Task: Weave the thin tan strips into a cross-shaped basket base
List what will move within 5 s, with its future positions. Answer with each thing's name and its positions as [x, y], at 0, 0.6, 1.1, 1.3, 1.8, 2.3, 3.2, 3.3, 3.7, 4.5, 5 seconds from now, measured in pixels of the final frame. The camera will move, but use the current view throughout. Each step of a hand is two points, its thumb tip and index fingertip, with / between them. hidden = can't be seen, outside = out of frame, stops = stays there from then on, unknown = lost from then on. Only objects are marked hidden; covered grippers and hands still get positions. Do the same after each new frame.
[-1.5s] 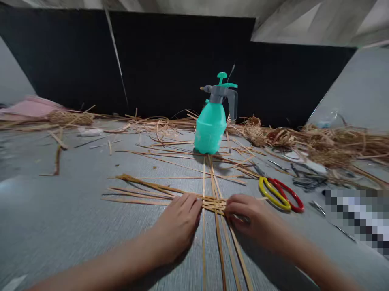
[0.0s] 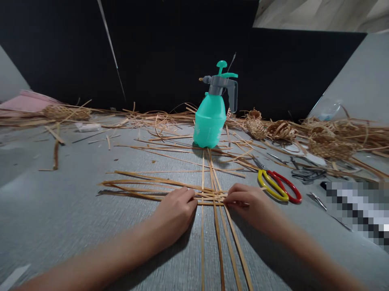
left hand: [195, 205]/[195, 211] [196, 210]/[199, 207] [201, 216]/[200, 205] [201, 218]/[203, 199] [194, 237]/[202, 197] [193, 236]/[201, 197] [194, 238]/[201, 198] [194, 238]/[201, 198] [194, 237]/[202, 198] [197, 234]/[206, 202] [197, 231]/[207, 204]
right hand: [230, 202]/[223, 208] [228, 204]/[221, 211] [227, 202]/[220, 207] [211, 199]/[205, 195] [202, 201]/[199, 194] [210, 203]/[201, 192] [208, 203]/[205, 200] [207, 203]/[205, 200] [203, 201]/[202, 198] [217, 200]/[212, 196] [213, 206]/[212, 200]

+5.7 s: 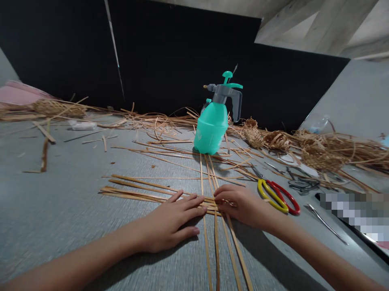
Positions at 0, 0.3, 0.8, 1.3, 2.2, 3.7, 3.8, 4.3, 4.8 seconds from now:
left hand: [201, 236]/[214, 214] [197, 222]/[206, 212] [199, 226]/[200, 221] [198, 222]/[200, 221] [230, 221]/[226, 217] [231, 222]/[232, 201] [231, 222]/[231, 202] [232, 219]/[230, 207] [232, 218]/[230, 206]
right hand: [219, 205]/[215, 209] [218, 210]/[219, 210] [217, 214]/[220, 215] [215, 212]/[219, 215] [235, 212]/[238, 218] [263, 197]/[262, 205] [257, 195]/[261, 206] [255, 207]/[260, 211] [258, 208]/[265, 214]

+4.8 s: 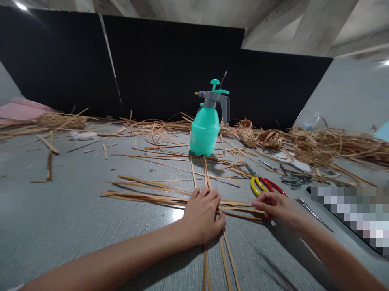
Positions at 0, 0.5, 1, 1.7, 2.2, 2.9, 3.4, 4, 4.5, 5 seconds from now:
woven cross of thin tan strips: [208, 205] [209, 206] [206, 206] [204, 206] [201, 204] [200, 202] [199, 203] [199, 206] [197, 206] [195, 205]
left hand: [224, 214]/[223, 204] [209, 201]/[205, 196] [200, 214]/[200, 199] [195, 215]/[198, 194] [198, 218]/[200, 193] [194, 209]/[196, 191] [189, 218]/[197, 198] [190, 222]/[195, 199] stops
right hand: [249, 204]/[256, 209] [249, 199]/[258, 205] [224, 207]/[218, 202] [224, 210]/[215, 203] [210, 206]/[207, 208] [208, 207]/[203, 202] [209, 206]/[204, 205] [209, 208]/[202, 205] [207, 209]/[207, 210] [198, 208]/[198, 207]

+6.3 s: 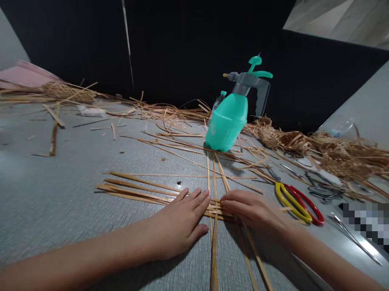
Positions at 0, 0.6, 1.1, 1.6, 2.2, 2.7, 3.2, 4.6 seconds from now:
left hand: [210, 229]/[214, 201] [210, 228]/[214, 201] [209, 229]/[214, 200] [210, 216]/[213, 205] [203, 209]/[203, 187] [203, 208]/[201, 187] unknown
right hand: [227, 210]/[219, 210] [218, 211]/[214, 208] [218, 200]/[212, 202] [221, 201]/[215, 205] [207, 210]/[207, 212] [208, 210]/[206, 212] [209, 216]/[202, 221] [203, 214]/[199, 216]

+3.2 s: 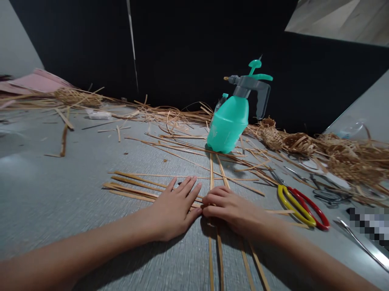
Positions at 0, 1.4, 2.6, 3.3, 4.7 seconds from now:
woven cross of thin tan strips: [215, 208] [216, 206] [223, 210] stops
right hand: [209, 216]/[202, 221] [203, 214]/[200, 216] [236, 215]/[234, 214] [237, 212]/[231, 212] [238, 198]/[237, 201]

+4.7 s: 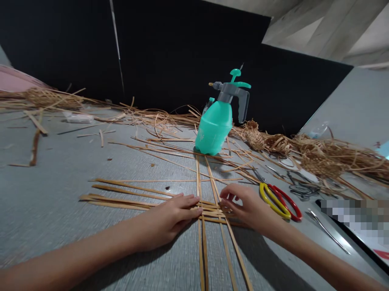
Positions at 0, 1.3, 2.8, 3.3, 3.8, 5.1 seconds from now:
left hand: [192, 220]/[207, 214] [196, 220]/[201, 216] [198, 208]/[204, 199] [198, 208]/[204, 200] [198, 208]/[203, 200] [199, 209]/[203, 205]
right hand: [223, 199]/[222, 202] [222, 218]/[216, 219] [219, 218]/[217, 210] [221, 221]/[218, 212] [218, 221]/[213, 212] [218, 214]/[216, 217]

